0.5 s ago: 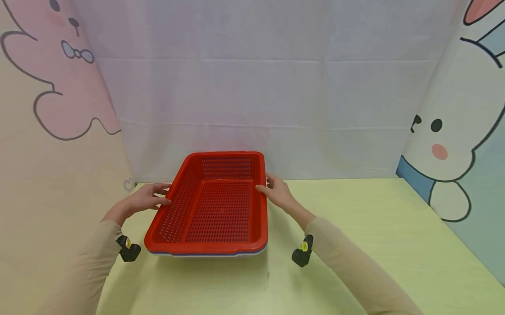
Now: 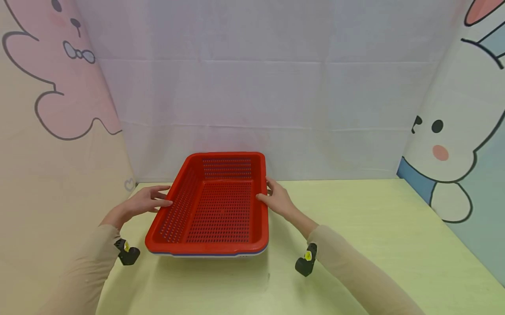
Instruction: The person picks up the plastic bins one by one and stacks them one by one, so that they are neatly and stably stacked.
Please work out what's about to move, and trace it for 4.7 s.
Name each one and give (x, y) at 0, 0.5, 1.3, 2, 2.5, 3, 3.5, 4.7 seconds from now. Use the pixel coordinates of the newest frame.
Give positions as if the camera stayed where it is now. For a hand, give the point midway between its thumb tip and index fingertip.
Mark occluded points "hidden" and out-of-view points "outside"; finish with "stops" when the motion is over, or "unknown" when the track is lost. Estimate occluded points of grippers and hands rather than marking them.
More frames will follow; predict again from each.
stack of nested plastic bins (red, blue, white): (215, 207) (215, 207) (222, 207) (231, 207) (236, 207) (241, 207) (247, 207) (264, 206)
left hand: (170, 196) (172, 195) (178, 196) (188, 196) (193, 195) (198, 196) (203, 196) (218, 194)
right hand: (258, 185) (260, 184) (266, 185) (275, 186) (279, 185) (284, 185) (288, 185) (302, 185)

